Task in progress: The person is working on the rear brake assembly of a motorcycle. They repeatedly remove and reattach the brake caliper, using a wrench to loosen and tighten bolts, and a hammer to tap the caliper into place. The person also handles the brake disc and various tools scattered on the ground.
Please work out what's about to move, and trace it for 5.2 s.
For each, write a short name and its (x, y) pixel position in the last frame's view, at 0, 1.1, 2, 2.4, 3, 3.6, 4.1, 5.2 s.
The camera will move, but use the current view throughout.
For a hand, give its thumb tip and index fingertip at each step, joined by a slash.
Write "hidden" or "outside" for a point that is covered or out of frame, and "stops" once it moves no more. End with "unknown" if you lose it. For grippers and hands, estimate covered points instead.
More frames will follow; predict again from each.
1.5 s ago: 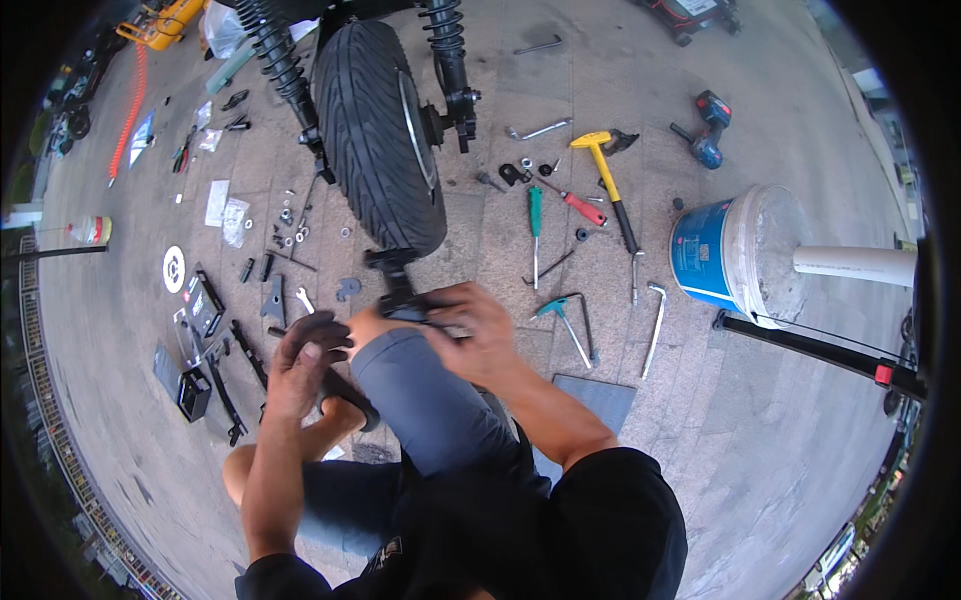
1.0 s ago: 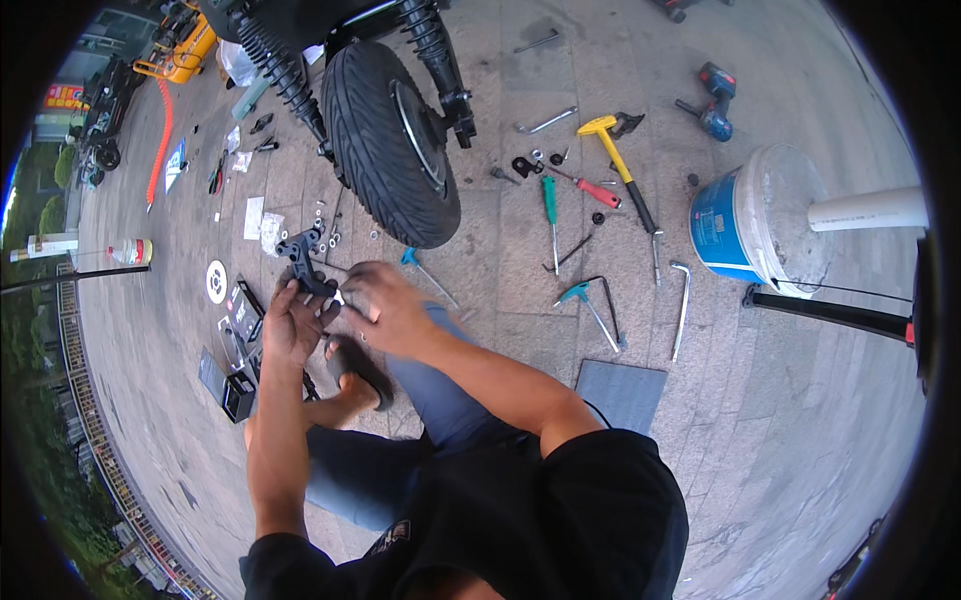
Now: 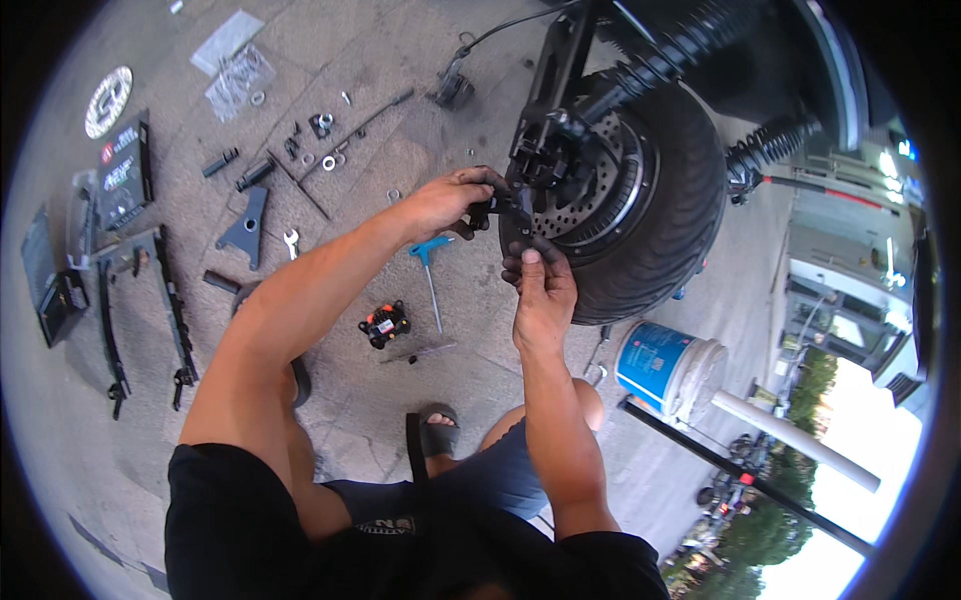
dark metal caliper adapter bracket: (508, 211) (515, 213) (525, 215) (532, 205) (536, 200) (542, 198) (531, 203) (363, 275)
left hand: (489, 191)/(506, 190) (501, 194)/(515, 186) (510, 190)/(515, 184) (518, 178)/(521, 174) (525, 168)/(528, 173) (526, 172)/(526, 176) (518, 175)/(522, 174) (355, 286)/(355, 274)
right hand: (528, 251)/(532, 242) (523, 249)/(526, 250) (533, 245)/(536, 246) (537, 237)/(543, 237) (537, 228)/(545, 226) (530, 241)/(559, 202) (532, 242)/(552, 221) (399, 301)/(428, 283)

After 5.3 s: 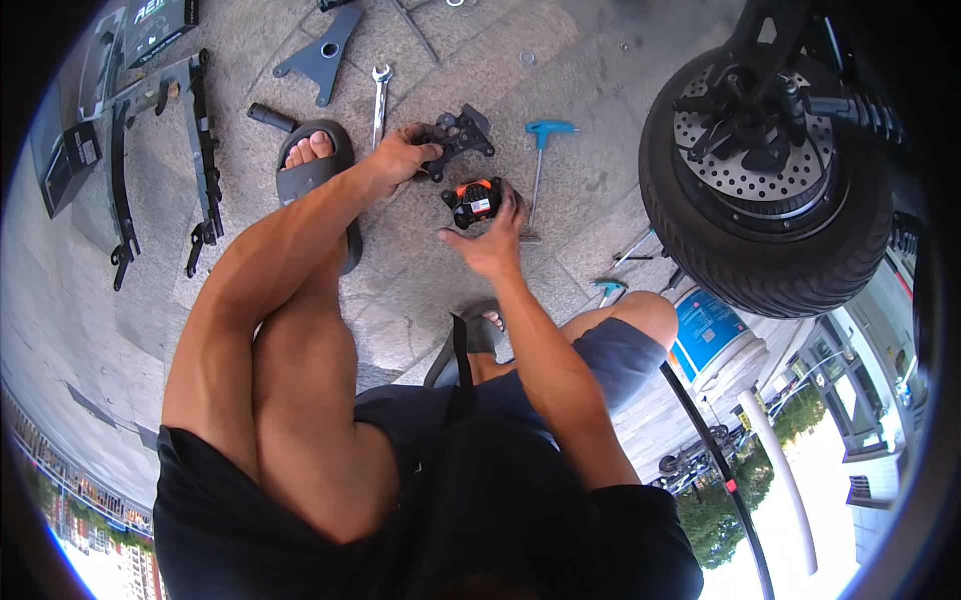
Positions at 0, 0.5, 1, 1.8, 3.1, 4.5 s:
dark metal caliper adapter bracket: (456, 138) (470, 137) (494, 144) (486, 138) (477, 138) (473, 126)
black and orange brake caliper: (473, 201) (491, 199) (506, 191) (500, 188) (494, 177) (498, 203)
left hand: (445, 149)/(448, 136) (456, 148)/(462, 132) (470, 154)/(478, 135) (457, 149)/(468, 131) (455, 143)/(462, 129) (445, 131)/(454, 119)
right hand: (454, 229)/(510, 190) (471, 225)/(527, 179) (483, 221)/(540, 179) (479, 218)/(535, 166) (477, 207)/(531, 151) (475, 230)/(528, 185)

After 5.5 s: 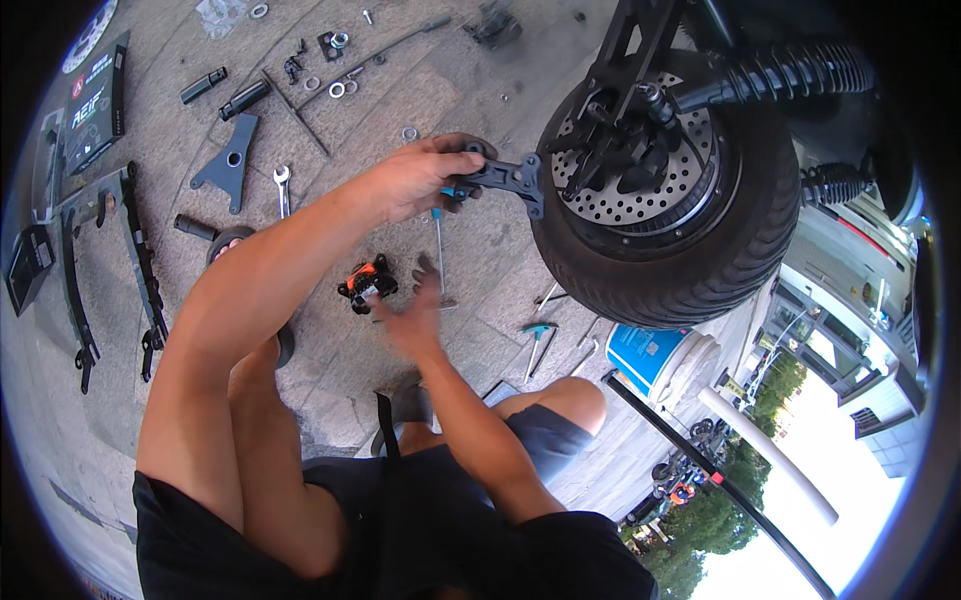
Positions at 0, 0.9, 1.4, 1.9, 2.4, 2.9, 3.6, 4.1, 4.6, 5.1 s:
dark metal caliper adapter bracket: (508, 177) (573, 192) (513, 214) (480, 175) (486, 162) (525, 156) (579, 188) stops
left hand: (484, 158)/(491, 157) (548, 163)/(553, 161) (512, 177)/(508, 184) (495, 145)/(492, 150) (484, 136)/(482, 141) (509, 125)/(523, 131) (553, 167)/(566, 161) stops
right hand: (376, 294)/(420, 257) (578, 221)/(587, 217) (546, 233)/(546, 227) (596, 197)/(576, 169) (601, 206)/(578, 176) (534, 193)/(533, 185) (592, 220)/(584, 214) (599, 218)/(590, 205) (587, 218)/(592, 206) (588, 225)/(592, 214)

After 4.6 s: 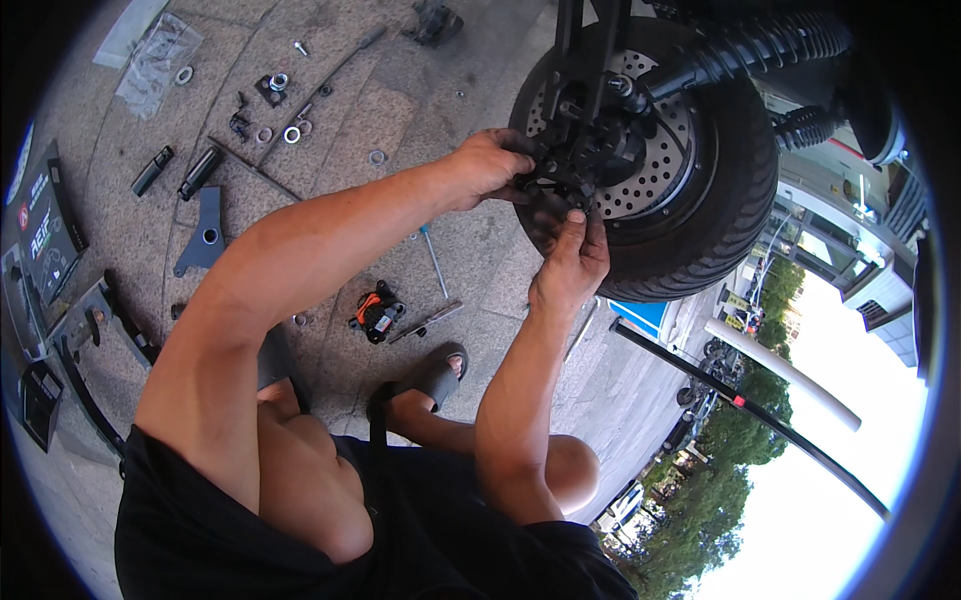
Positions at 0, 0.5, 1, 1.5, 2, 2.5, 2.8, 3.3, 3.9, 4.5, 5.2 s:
dark metal caliper adapter bracket: (560, 178) (562, 182) (567, 186) (571, 178) (578, 175) (588, 196) (592, 192) (591, 194) (587, 219) (581, 204) (582, 197)
left hand: (532, 164)/(536, 153) (533, 168)/(541, 154) (541, 173)/(546, 158) (540, 154)/(540, 148) (550, 150)/(549, 150) (553, 165)/(557, 164) (555, 161)/(561, 163) (556, 158)/(553, 163) (557, 191)/(550, 191) (554, 180)/(551, 175) (553, 184)/(547, 172)
right hand: (574, 211)/(575, 195) (577, 218)/(577, 203) (584, 222)/(584, 206) (585, 212)/(582, 205) (597, 204)/(601, 198) (608, 234)/(617, 229) (612, 235)/(620, 233) (616, 234)/(616, 227) (607, 247)/(605, 241) (613, 228)/(607, 218) (607, 224)/(607, 210)

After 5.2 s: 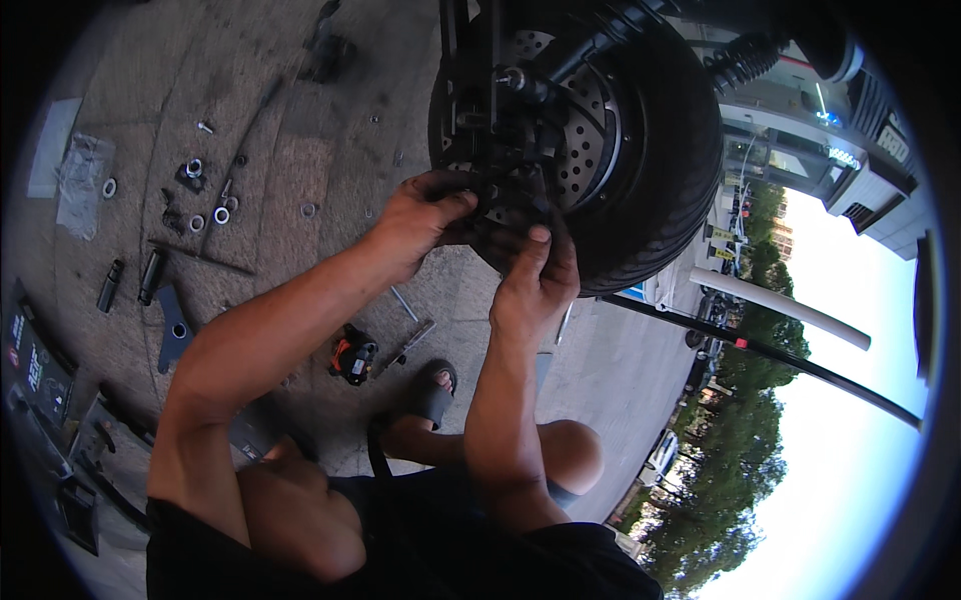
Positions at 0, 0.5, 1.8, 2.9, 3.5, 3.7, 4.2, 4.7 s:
dark metal caliper adapter bracket: (510, 202) (504, 206) (498, 191) (511, 188) (513, 193) (472, 234) (315, 268) (298, 258)
left hand: (476, 198)/(473, 182) (455, 196)/(459, 179) (439, 199)/(444, 170) (482, 201)/(481, 170) (482, 200)/(487, 186) (437, 222)/(442, 213) (299, 249)/(287, 236) (426, 152)/(411, 143)
right hand: (539, 228)/(541, 208) (506, 227)/(512, 201) (490, 207)/(505, 182) (536, 210)/(551, 188) (538, 221)/(554, 203) (488, 263)/(500, 248) (462, 412)/(451, 371) (694, 212)/(690, 170)

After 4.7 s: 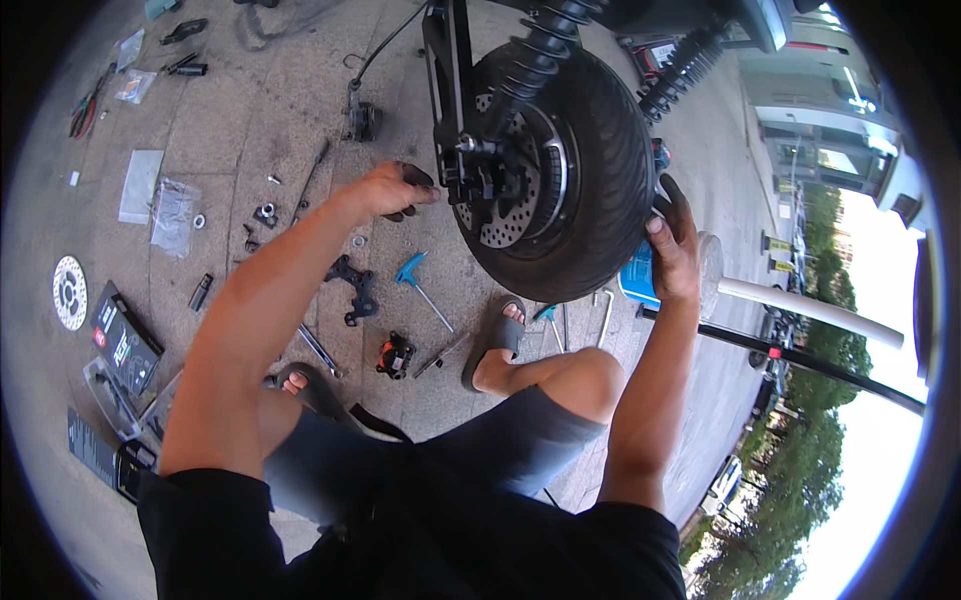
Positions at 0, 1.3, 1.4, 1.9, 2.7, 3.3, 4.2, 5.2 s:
motorcycle wheel with brake disc: (553, 168) (529, 157) (534, 157) (557, 182) (557, 190) (563, 208) (567, 210) (521, 174)
flat dark axle mounting plate: (479, 207) (474, 205) (477, 209) (490, 220) (490, 234) (421, 252) (406, 304) (406, 304)
left hand: (435, 196)/(428, 188) (470, 187)/(458, 178) (473, 190)/(455, 177) (488, 215)/(455, 193) (483, 226)/(470, 210) (415, 237)/(402, 233) (458, 226)/(463, 224) (446, 195)/(453, 196)
right hand: (641, 220)/(657, 182) (601, 197)/(618, 149) (605, 203)/(620, 153) (615, 218)/(625, 162) (609, 228)/(625, 165) (613, 238)/(634, 173) (617, 228)/(632, 165) (634, 206)/(641, 153)

